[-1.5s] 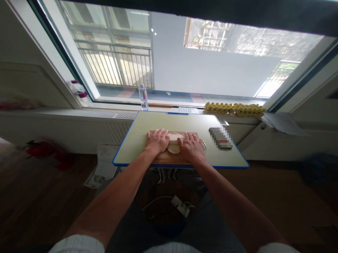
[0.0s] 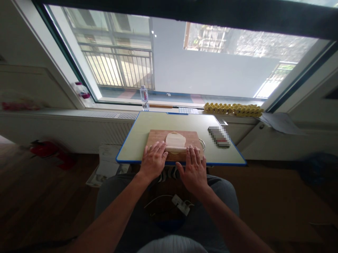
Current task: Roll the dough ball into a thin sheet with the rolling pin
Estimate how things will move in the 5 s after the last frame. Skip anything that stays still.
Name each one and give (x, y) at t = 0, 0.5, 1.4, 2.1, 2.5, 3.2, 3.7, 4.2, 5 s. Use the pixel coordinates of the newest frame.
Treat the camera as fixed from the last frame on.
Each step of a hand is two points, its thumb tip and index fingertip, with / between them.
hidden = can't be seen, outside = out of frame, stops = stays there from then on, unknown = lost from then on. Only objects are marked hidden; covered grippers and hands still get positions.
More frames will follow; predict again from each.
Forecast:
wooden rolling pin: (175, 150) (176, 151) (170, 140) (174, 142) (171, 139) (180, 137) (182, 141) (179, 143) (175, 146)
flattened pale dough: (175, 142) (175, 142) (175, 142) (175, 142) (175, 142) (174, 144) (175, 145) (174, 145) (172, 149)
left hand: (166, 152)/(167, 144) (165, 155)/(167, 146) (164, 133)/(163, 129) (166, 139)/(167, 135) (166, 132)/(165, 130) (171, 126)/(173, 129) (173, 129)/(174, 134) (173, 133)/(171, 134) (168, 137)/(170, 139)
right hand: (178, 162)/(186, 148) (180, 164)/(186, 151) (173, 132)/(176, 127) (175, 143)/(180, 135) (173, 134)/(178, 130) (190, 144)/(190, 142) (191, 147)/(191, 144) (188, 149)/(189, 146) (184, 150)/(184, 146)

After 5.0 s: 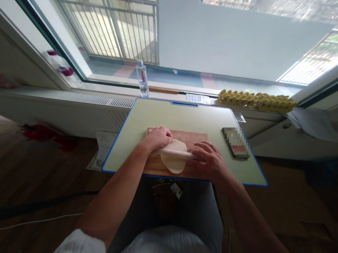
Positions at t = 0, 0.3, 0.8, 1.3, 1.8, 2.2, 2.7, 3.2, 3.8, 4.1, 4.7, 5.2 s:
wooden rolling pin: (178, 153) (178, 155) (180, 154) (180, 147) (180, 149) (181, 142) (181, 144) (181, 144) (181, 137) (181, 139) (179, 152) (179, 158)
left hand: (170, 140)/(172, 141) (169, 137)/(172, 137) (172, 143)/(174, 135) (173, 133)/(174, 128) (172, 137)/(173, 131) (174, 128)/(174, 124) (173, 132)/(173, 129) (173, 131)/(173, 126) (174, 120)/(173, 121) (174, 124)/(174, 124) (172, 143)/(172, 134) (169, 155)/(169, 142)
right hand: (190, 160)/(190, 154) (190, 162)/(190, 156) (192, 148)/(191, 140) (191, 137)/(193, 129) (190, 141)/(192, 133) (189, 129)/(192, 124) (190, 136)/(192, 129) (190, 135)/(192, 128) (189, 125)/(193, 121) (189, 128)/(193, 123) (189, 151)/(194, 141) (188, 166)/(193, 149)

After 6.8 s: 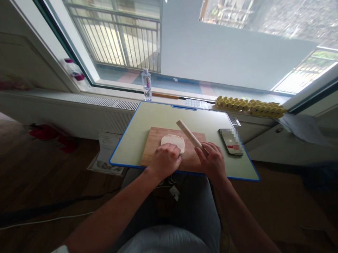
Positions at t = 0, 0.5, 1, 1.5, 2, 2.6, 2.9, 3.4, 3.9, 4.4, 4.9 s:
wooden rolling pin: (192, 138) (199, 138) (187, 142) (179, 145) (179, 146) (180, 144) (180, 148) (181, 140) (180, 150) (182, 152) (182, 146)
flattened pale dough: (173, 145) (186, 147) (179, 152) (181, 154) (181, 152) (181, 152) (181, 152) (181, 152) (181, 152) (183, 150) (183, 146)
left hand: (180, 155)/(180, 155) (177, 155)/(181, 156) (168, 156)/(172, 153) (167, 152)/(170, 152) (171, 139)/(172, 134) (171, 136)/(171, 130) (172, 141)/(171, 134) (173, 129)/(173, 124) (171, 145)/(171, 137) (177, 160)/(175, 145) (185, 148)/(177, 136)
right hand: (197, 147)/(198, 145) (204, 147)/(204, 146) (193, 149)/(193, 149) (189, 150)/(188, 146) (187, 142)/(187, 137) (189, 137)/(192, 130) (190, 143)/(192, 136) (190, 133)/(193, 126) (186, 154)/(193, 143) (189, 157)/(189, 153) (193, 150)/(192, 148)

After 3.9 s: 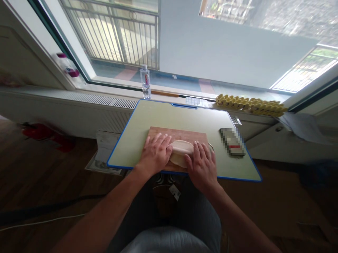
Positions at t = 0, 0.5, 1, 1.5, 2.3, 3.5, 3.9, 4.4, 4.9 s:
wooden rolling pin: (181, 150) (183, 153) (183, 147) (182, 144) (181, 141) (181, 151) (181, 145) stops
flattened pale dough: (182, 153) (184, 151) (184, 146) stops
left hand: (171, 146)/(172, 138) (177, 161)/(176, 145) (186, 149)/(177, 136) (175, 130)/(171, 125) (172, 126)/(171, 123) (174, 138)/(173, 132) (176, 130)/(174, 125) (175, 125)/(171, 121) (174, 129)/(172, 127)
right hand: (187, 155)/(193, 143) (190, 158)/(190, 154) (194, 151)/(193, 148) (193, 136)/(191, 136) unknown

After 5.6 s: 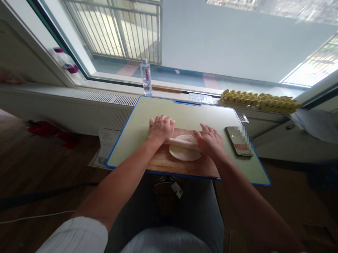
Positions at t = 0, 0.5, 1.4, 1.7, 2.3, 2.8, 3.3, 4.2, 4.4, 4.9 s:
wooden rolling pin: (183, 143) (184, 141) (183, 149) (184, 149) (184, 142) (185, 138) (184, 140) (182, 152) (183, 157) (182, 148)
left hand: (174, 121)/(172, 124) (175, 118)/(172, 121) (174, 135)/(173, 130) (174, 135)/(172, 130) (176, 123)/(174, 122) (177, 117)/(174, 116) (176, 120)/(174, 119) (174, 139)/(173, 131) (172, 148)/(172, 138) (174, 135)/(173, 128)
right hand: (196, 130)/(201, 124) (196, 125)/(202, 121) (197, 142)/(204, 133) (197, 143)/(203, 133) (195, 130)/(202, 123) (195, 122)/(204, 118) (194, 125)/(202, 121) (195, 148)/(202, 138) (195, 158)/(202, 146) (194, 140)/(200, 132)

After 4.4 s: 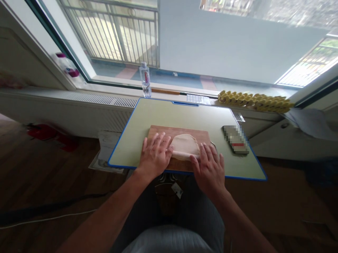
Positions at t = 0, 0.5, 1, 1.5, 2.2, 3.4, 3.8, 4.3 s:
wooden rolling pin: (182, 155) (181, 147) (181, 151) (181, 151) (181, 156) (180, 146) (182, 154) (179, 146)
left hand: (172, 147)/(171, 137) (173, 134)/(172, 128) (172, 142)/(172, 134) (172, 141)/(171, 134) (172, 152)/(171, 141) (172, 138)/(172, 131) (174, 152)/(173, 141) (172, 138)/(170, 130)
right hand: (194, 155)/(200, 144) (193, 139)/(198, 131) (193, 147)/(198, 139) (192, 144)/(196, 136) (193, 153)/(199, 142) (190, 137)/(195, 130) (194, 151)/(198, 139) (188, 135)/(192, 128)

